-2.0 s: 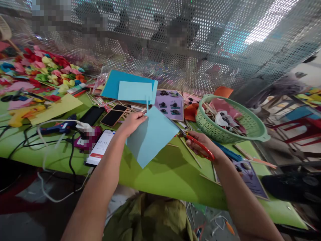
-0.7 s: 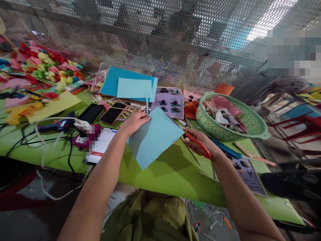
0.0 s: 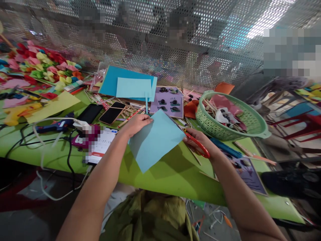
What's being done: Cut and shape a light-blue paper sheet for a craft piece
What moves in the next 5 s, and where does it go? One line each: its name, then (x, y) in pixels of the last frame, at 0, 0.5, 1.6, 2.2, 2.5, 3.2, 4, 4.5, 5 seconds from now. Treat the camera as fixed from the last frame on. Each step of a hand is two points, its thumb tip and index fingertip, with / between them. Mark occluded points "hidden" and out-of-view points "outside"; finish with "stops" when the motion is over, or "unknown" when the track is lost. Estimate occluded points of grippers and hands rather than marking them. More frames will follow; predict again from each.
light-blue paper sheet: (156, 140) (156, 140) (157, 143) (157, 145) (156, 144) (150, 147) (165, 179) (165, 179) (168, 180)
red-handled scissors: (191, 139) (190, 138) (188, 139) (188, 139) (188, 137) (186, 126) stops
left hand: (155, 120)/(152, 125) (156, 120)/(152, 125) (157, 123)/(150, 129) (159, 127)/(150, 130) (158, 125)/(151, 130) (155, 128)/(152, 131) (154, 126)/(153, 126) (149, 136)/(150, 138) (149, 180)/(152, 169)
right hand: (178, 141)/(184, 139) (180, 145)/(181, 138) (177, 146)/(175, 132) (179, 141)/(177, 136) (177, 138)/(180, 138) (189, 133)/(188, 121) (180, 146)/(176, 139) (176, 145)/(174, 144) (170, 161)/(163, 148)

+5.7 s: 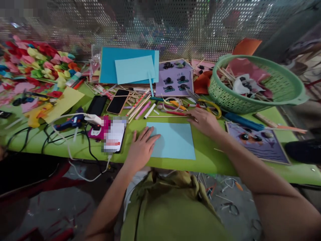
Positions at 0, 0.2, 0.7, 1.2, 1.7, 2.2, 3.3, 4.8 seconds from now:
thin wooden stick: (168, 117) (172, 114) (168, 119) (169, 122) (167, 122) (169, 119) (168, 120) (181, 114)
left hand: (152, 144)/(160, 136) (152, 144)/(160, 137) (158, 142)/(160, 133) (162, 143)/(164, 133) (164, 142)/(163, 132) (163, 139)/(160, 126) (163, 141)/(160, 129) (152, 129)/(154, 127)
right hand: (189, 119)/(183, 117) (188, 119)/(185, 120) (187, 119)/(187, 122) (188, 121)/(188, 124) (188, 123)/(189, 127) (189, 119)/(188, 123) (187, 122)/(187, 125) (184, 129)/(186, 128)

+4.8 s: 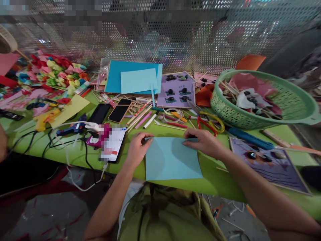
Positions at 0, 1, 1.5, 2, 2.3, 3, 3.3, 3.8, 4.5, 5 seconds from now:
thin white tape roll: (172, 116) (171, 115) (169, 116) (173, 118) (175, 117) (174, 117) (175, 117) (179, 117) (192, 125) (195, 125)
left hand: (151, 139)/(153, 137) (159, 121)/(157, 111) (163, 118)/(164, 107) (170, 117)/(165, 121) (171, 118)/(166, 121) (169, 118)/(166, 120) (171, 119)/(166, 120) (173, 120)/(171, 119) (155, 146)/(152, 140) (155, 146)/(150, 140)
right hand: (184, 143)/(186, 142) (181, 120)/(176, 122) (176, 120)/(176, 119) (177, 116)/(178, 115) (178, 114)/(181, 113) (180, 113)/(181, 111) (179, 115)/(180, 110) (192, 108)/(191, 108) (190, 113)/(193, 110) (187, 115)/(193, 112)

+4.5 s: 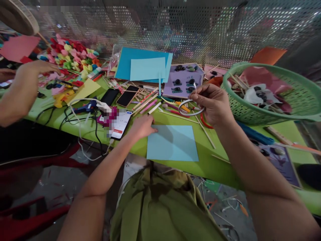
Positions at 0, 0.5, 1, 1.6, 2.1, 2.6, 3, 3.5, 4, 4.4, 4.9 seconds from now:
light-blue paper sheet: (172, 143) (174, 139) (170, 119) (177, 114) (182, 115) (184, 115) (185, 116) (184, 114) (177, 116) (170, 115) (160, 116)
thin white tape roll: (191, 108) (194, 108) (191, 112) (184, 112) (188, 111) (187, 111) (187, 111) (187, 112) (207, 103) (216, 103) (214, 103)
left hand: (156, 131)/(153, 125) (156, 131)/(152, 125) (156, 109)/(151, 110) (167, 108)/(172, 105) (175, 108)/(178, 107) (176, 109)/(180, 107) (175, 110)/(178, 107) (173, 106)/(176, 107) (153, 96)/(156, 102) (138, 98)/(141, 101) unknown
right hand: (190, 96)/(194, 96) (188, 98)/(194, 97) (180, 109)/(184, 108) (178, 108)/(177, 111) (182, 105)/(182, 109) (182, 106)/(181, 110) (181, 106)/(180, 110) (180, 108)/(179, 107) (190, 108)/(191, 104) (202, 96)/(200, 100) (198, 96)/(193, 92)

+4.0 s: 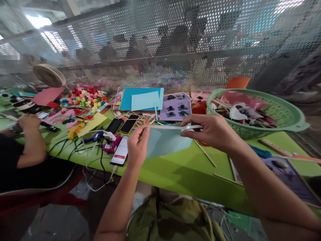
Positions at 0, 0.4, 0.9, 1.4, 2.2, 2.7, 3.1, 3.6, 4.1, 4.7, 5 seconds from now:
light-blue paper sheet: (168, 141) (163, 141) (157, 142) (158, 142) (165, 141) (170, 141) (172, 143) (175, 145) (177, 152) (178, 144) (179, 147)
thin white tape roll: (193, 127) (200, 127) (200, 126) (200, 127) (201, 130) (202, 132) (202, 132) (202, 132) (209, 134) (211, 129) (205, 132)
left hand: (149, 126)/(153, 129) (138, 128)/(142, 129) unknown
right hand: (181, 132)/(181, 129) (188, 122)/(188, 125) (185, 122)/(183, 118) (185, 123)/(186, 125) (186, 124)/(190, 128) (186, 126)/(190, 130) (185, 127)/(190, 130) (185, 128)/(189, 132) (191, 124)/(192, 129) (195, 122)/(200, 127) (190, 126)/(197, 129)

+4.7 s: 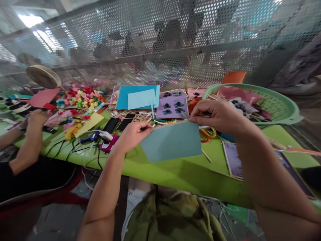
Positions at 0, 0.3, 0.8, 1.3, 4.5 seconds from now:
light-blue paper sheet: (172, 141) (173, 144) (169, 153) (174, 156) (168, 148)
red-handled scissors: (204, 136) (204, 136) (204, 136) (204, 136) (189, 130)
thin white tape roll: (203, 125) (198, 128) (186, 130) (179, 124) hidden
left hand: (155, 129)/(153, 133) (152, 137)/(153, 138) (174, 130)/(175, 132) (172, 130)/(170, 134) (163, 126)/(163, 130)
right hand: (187, 119)/(193, 123) (183, 123)/(190, 126) (177, 121)/(172, 122) (175, 116)/(172, 112) (189, 135)/(181, 129)

